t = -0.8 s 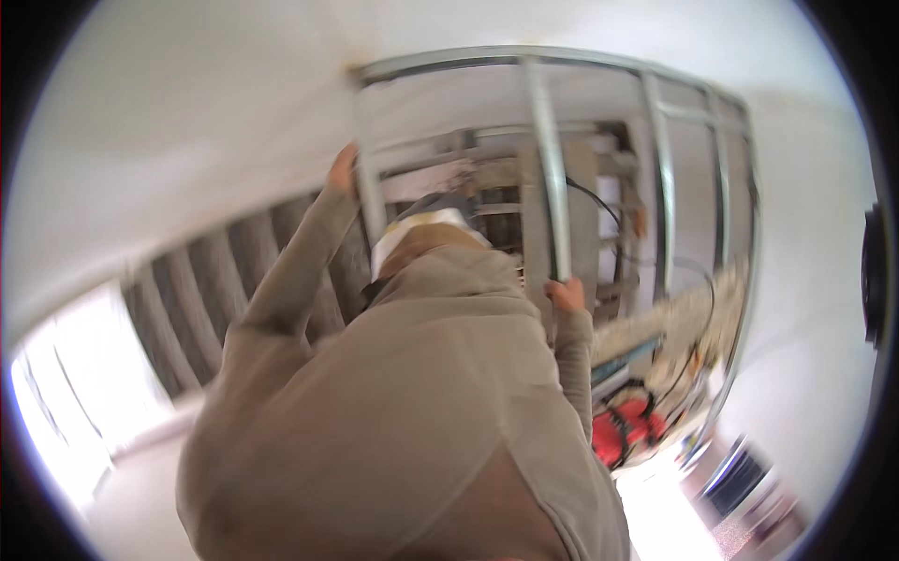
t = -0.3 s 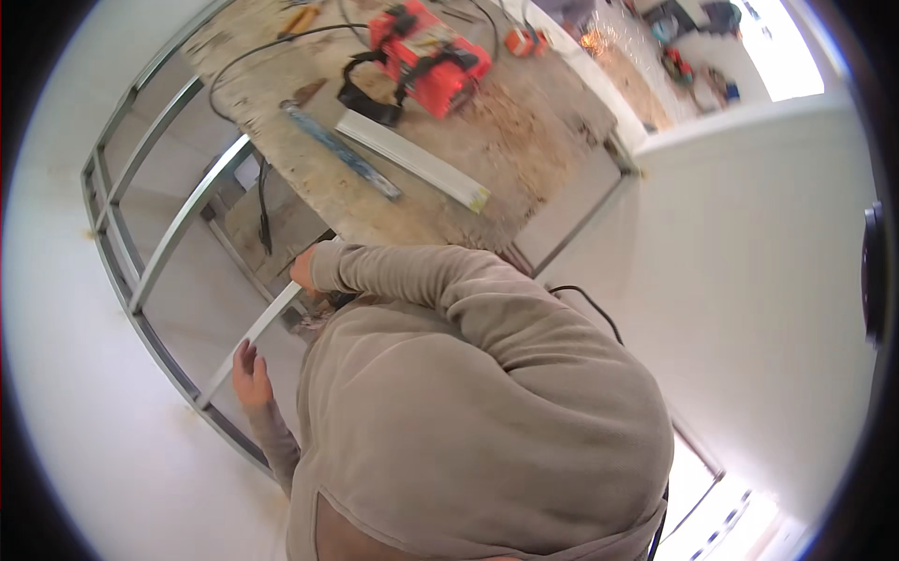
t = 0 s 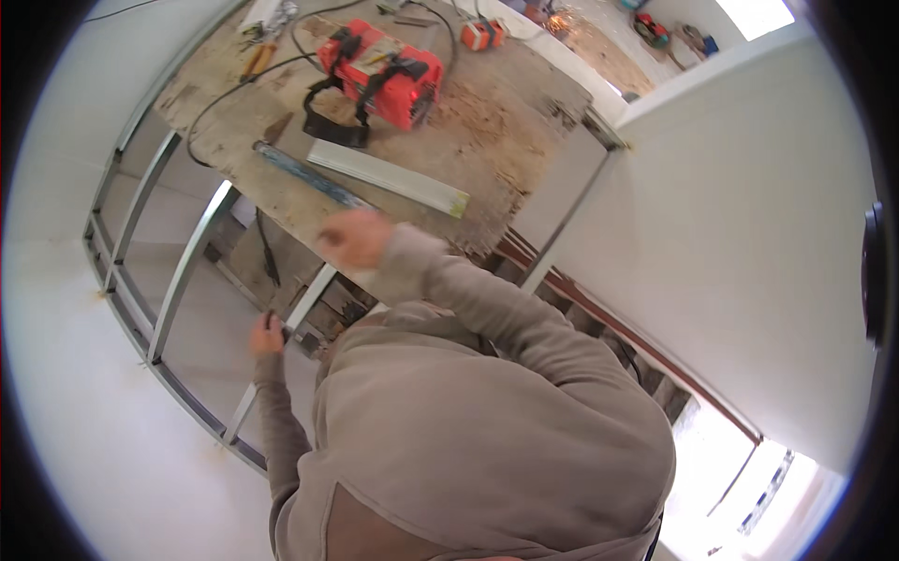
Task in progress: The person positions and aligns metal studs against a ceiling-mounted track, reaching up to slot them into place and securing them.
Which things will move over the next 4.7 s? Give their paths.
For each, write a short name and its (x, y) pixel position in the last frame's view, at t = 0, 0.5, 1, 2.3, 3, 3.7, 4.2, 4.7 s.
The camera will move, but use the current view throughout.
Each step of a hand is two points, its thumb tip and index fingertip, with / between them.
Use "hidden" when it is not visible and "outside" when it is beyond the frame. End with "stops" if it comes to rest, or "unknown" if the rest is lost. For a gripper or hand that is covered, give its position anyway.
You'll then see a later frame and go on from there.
metal try square: (412, 20) (412, 20) (412, 20) outside (323, 499) (314, 544) (311, 545) (305, 486)
left hand: (272, 320)/(271, 313) (270, 322)/(277, 326) (274, 323)/(278, 324) (254, 296)/(249, 287) (332, 519)/(315, 509) (320, 560)/outside (324, 560)/(319, 558) (316, 496)/(308, 496)
right hand: (329, 242)/(329, 235) (435, 53)/(443, 51) (435, 38)/(440, 41) outside (306, 480)/(311, 475) (271, 496)/(279, 489) (257, 416)/(263, 409) (274, 361)/(278, 354)

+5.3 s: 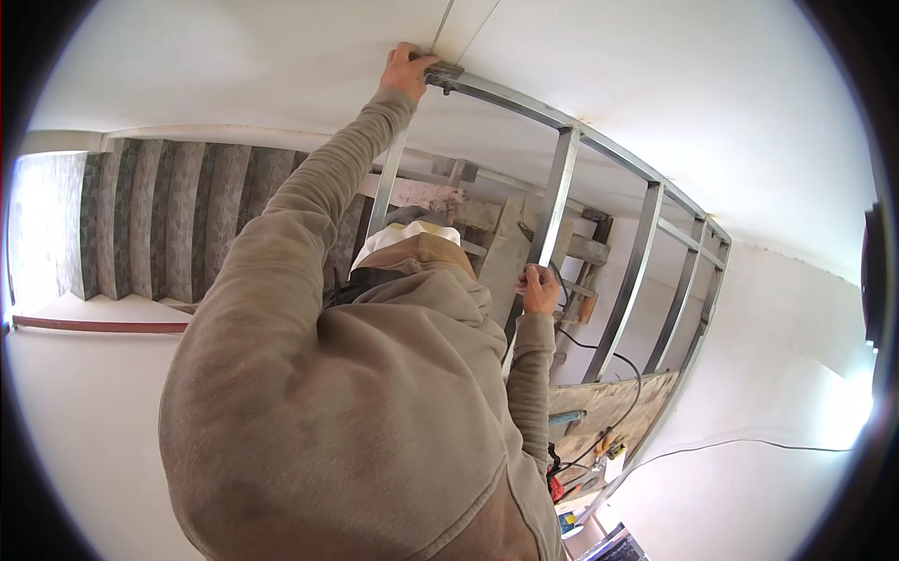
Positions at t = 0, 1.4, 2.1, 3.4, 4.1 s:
metal try square: (441, 70) hidden hidden (484, 176) (455, 535)
left hand: (428, 70)/(435, 63) (415, 55)/(418, 52) (413, 54)/(417, 52) (501, 142)/(521, 147) (556, 323)/(556, 322)
right hand: (532, 266)/(527, 267) (537, 267)/(535, 268) (536, 267)/(534, 268) (548, 251)/(548, 240) (445, 531)/(435, 519)

